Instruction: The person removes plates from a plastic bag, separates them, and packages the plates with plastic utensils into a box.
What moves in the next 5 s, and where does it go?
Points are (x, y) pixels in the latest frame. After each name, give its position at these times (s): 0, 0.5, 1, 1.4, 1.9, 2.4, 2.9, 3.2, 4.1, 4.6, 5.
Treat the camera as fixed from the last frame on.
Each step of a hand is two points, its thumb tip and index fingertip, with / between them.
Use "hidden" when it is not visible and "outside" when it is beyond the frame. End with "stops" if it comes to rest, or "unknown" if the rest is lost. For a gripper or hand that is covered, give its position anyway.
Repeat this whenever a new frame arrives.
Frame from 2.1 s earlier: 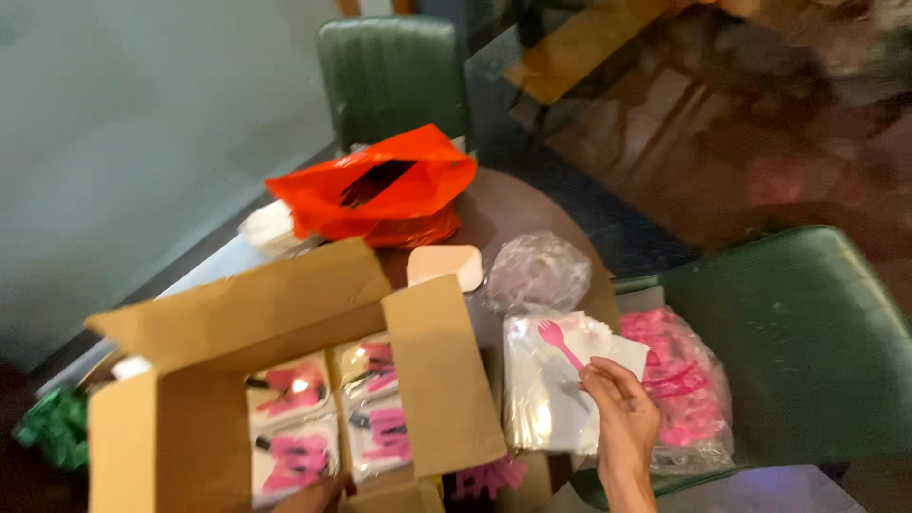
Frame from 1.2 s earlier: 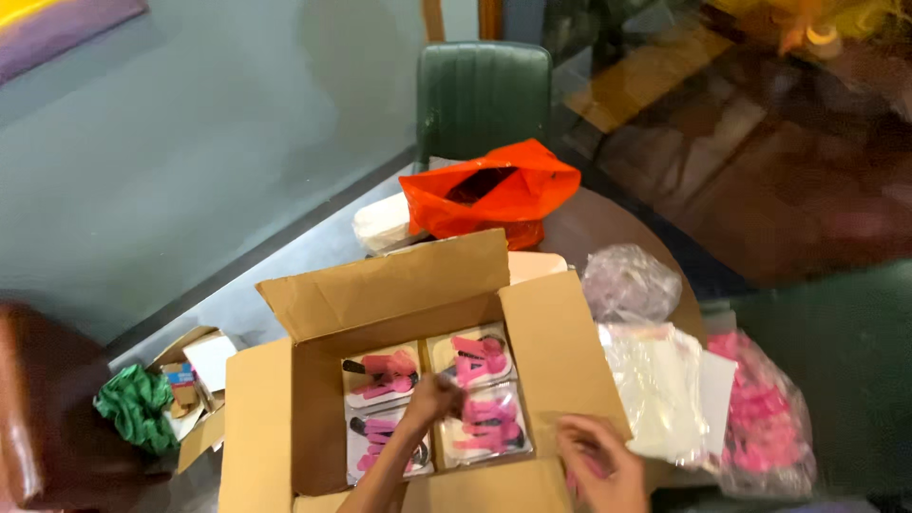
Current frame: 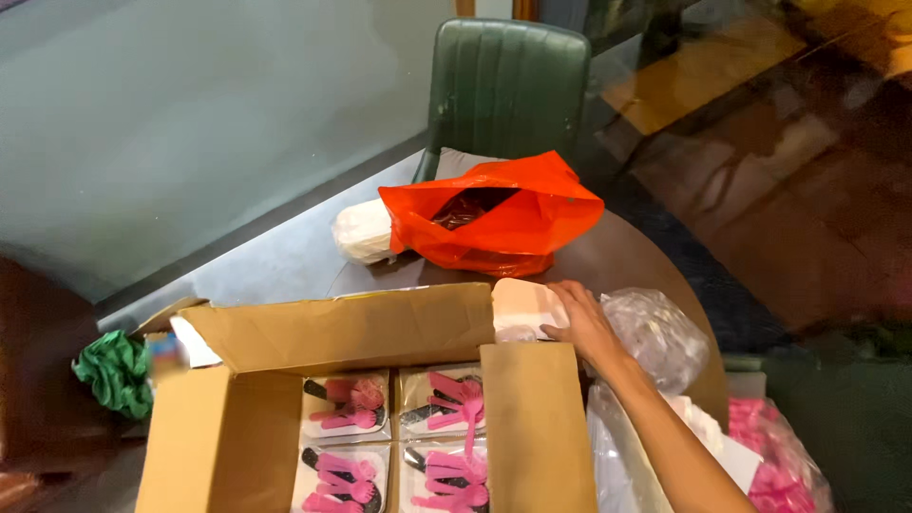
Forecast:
thin stack of white paper plates: (527, 309) (522, 303) (623, 308) outside outside outside outside outside outside outside outside
right hand: (546, 334)/(548, 290) (541, 341)/(542, 279) (611, 347)/(641, 285) outside/(465, 475) outside outside outside outside outside outside outside

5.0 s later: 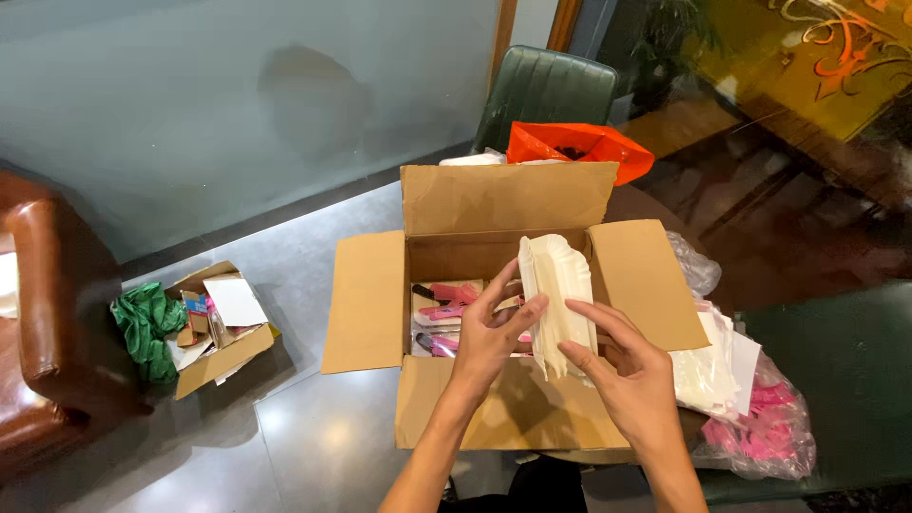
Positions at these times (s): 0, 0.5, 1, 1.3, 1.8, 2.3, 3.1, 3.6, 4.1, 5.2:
thin stack of white paper plates: (557, 304) (557, 300) (548, 302) (548, 302) (540, 298) (539, 302) (540, 293) (569, 267) (581, 274) (689, 208)
left hand: (540, 299)/(522, 257) (542, 297)/(517, 253) (535, 299)/(510, 254) (537, 299)/(512, 256) (533, 299)/(511, 253) (531, 299)/(509, 254) (549, 287)/(511, 233) (578, 272)/(553, 233) (598, 246)/(576, 240) (644, 331)/(626, 306)
right hand: (563, 345)/(567, 305) (579, 323)/(585, 303) (567, 325)/(566, 305) (563, 325)/(564, 303) (545, 332)/(557, 303) (545, 331)/(555, 307) (544, 353)/(547, 301) (595, 313)/(573, 302) (606, 298)/(594, 307) (682, 238)/(687, 216)

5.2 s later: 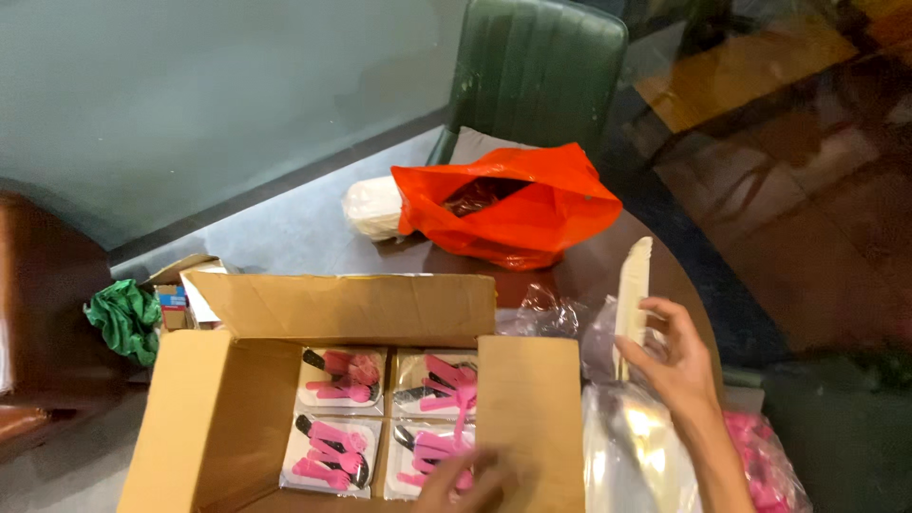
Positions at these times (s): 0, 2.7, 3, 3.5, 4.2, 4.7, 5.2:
thin stack of white paper plates: (633, 306) (536, 318) stops
thick stack of white paper plates: (375, 207) outside outside outside outside outside outside
thin translucent plastic bag: (375, 207) outside outside outside outside outside outside
left hand: (513, 500)/(505, 449) outside/(13, 51) outside/(57, 466) outside outside outside outside
right hand: (619, 344)/(639, 305) outside/(557, 422) outside outside outside outside outside

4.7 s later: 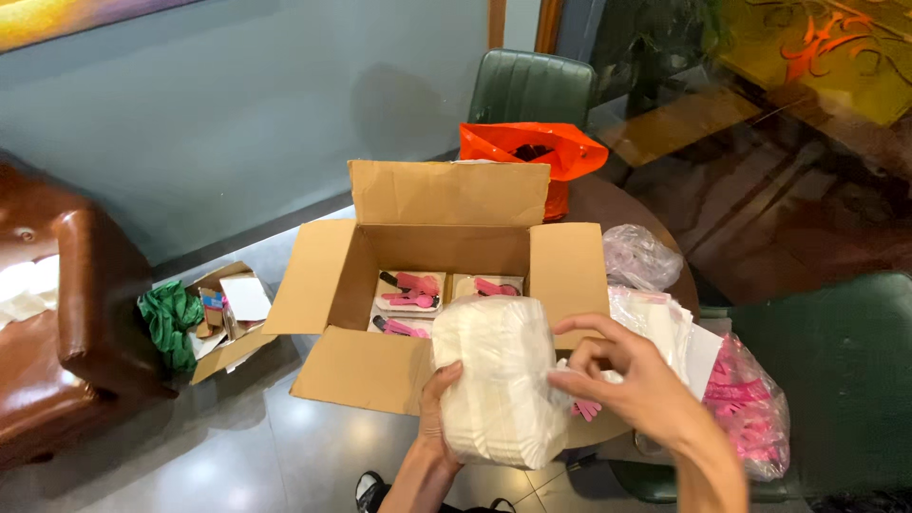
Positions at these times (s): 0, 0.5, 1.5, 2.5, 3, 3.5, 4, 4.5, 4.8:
thick stack of white paper plates: (496, 379) (503, 366) (399, 323) (391, 314) (401, 324) (413, 329) (412, 323) (411, 319) (405, 321)
thin translucent plastic bag: (502, 379) (509, 365) (401, 313) (390, 312) (401, 324) (415, 326) (419, 319) (416, 318) (411, 321)
left hand: (457, 359)/(475, 353) (467, 354)/(479, 349) (363, 313)/(400, 304) (373, 295)/(370, 268) (405, 300)/(407, 298) (412, 297)/(411, 287) (405, 297)/(404, 289) (388, 286)/(394, 279) (365, 269)/(374, 256)
right hand: (554, 370)/(546, 341) (567, 336)/(563, 345) (460, 272)/(458, 256) (388, 293)/(395, 261) (400, 291)/(409, 263) (431, 320)/(432, 305) (462, 302)/(461, 294) (477, 322)/(473, 314) (465, 339)/(465, 356)

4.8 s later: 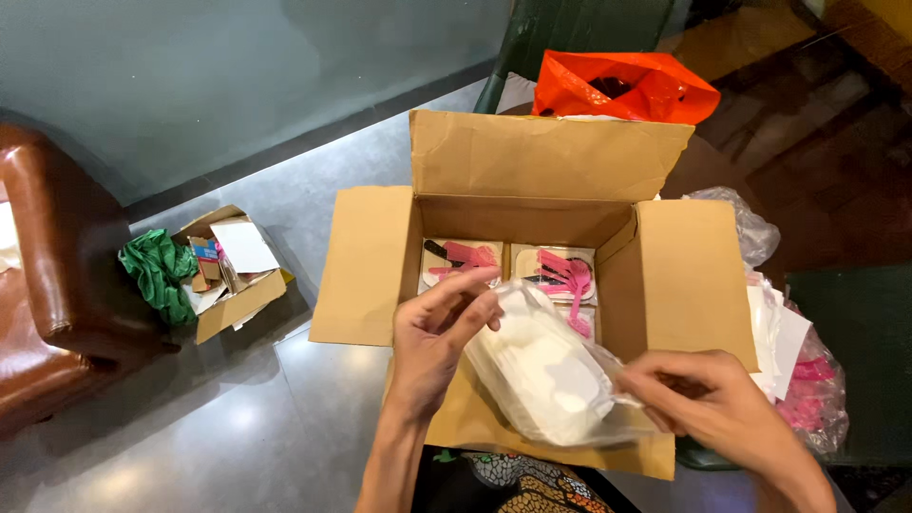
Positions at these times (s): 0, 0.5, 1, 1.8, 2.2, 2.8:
thick stack of white paper plates: (543, 366) (536, 393) (533, 391) (538, 388) (540, 386) (554, 385)
thin translucent plastic bag: (553, 366) (536, 386) (529, 378) (536, 375) (541, 378) (548, 378)
left hand: (493, 300)/(498, 275) (525, 296)/(533, 278) (493, 281)/(507, 270) (486, 323)/(498, 324) (488, 328)/(495, 314) (490, 312)/(506, 303)
right hand: (620, 387)/(615, 405) (531, 367)/(527, 313) (528, 375)/(528, 313) (526, 375)/(490, 314) (536, 394)/(493, 312) (572, 405)/(524, 311)

